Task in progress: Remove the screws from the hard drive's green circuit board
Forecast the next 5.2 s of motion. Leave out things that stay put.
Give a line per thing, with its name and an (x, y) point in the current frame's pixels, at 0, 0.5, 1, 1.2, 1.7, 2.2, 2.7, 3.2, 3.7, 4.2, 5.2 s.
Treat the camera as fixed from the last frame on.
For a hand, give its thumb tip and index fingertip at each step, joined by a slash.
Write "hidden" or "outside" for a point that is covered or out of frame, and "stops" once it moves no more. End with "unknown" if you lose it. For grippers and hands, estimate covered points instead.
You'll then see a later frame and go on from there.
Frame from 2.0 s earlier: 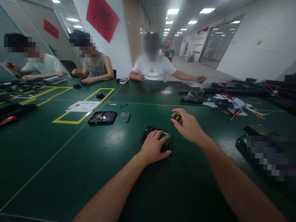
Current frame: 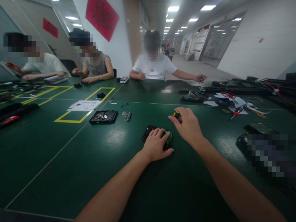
right hand: (172, 116)/(175, 112) (171, 117)/(169, 114) (174, 115)/(169, 113) (173, 115)/(173, 117) (177, 111)/(172, 113) (176, 111)/(178, 113) (176, 110)/(173, 115) (178, 110)/(176, 113) (175, 112)/(172, 113) stops

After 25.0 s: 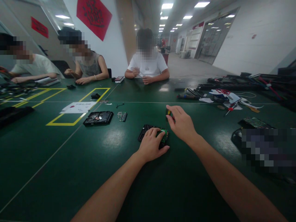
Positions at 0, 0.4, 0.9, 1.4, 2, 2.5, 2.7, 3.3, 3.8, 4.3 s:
right hand: (169, 116)/(166, 107) (169, 115)/(165, 107) (168, 116)/(167, 110) (167, 116)/(168, 110) (165, 115)/(168, 113) (167, 115)/(167, 114) (167, 117)/(164, 113) (167, 113)/(167, 112) (167, 112)/(165, 115) (171, 111)/(168, 111)

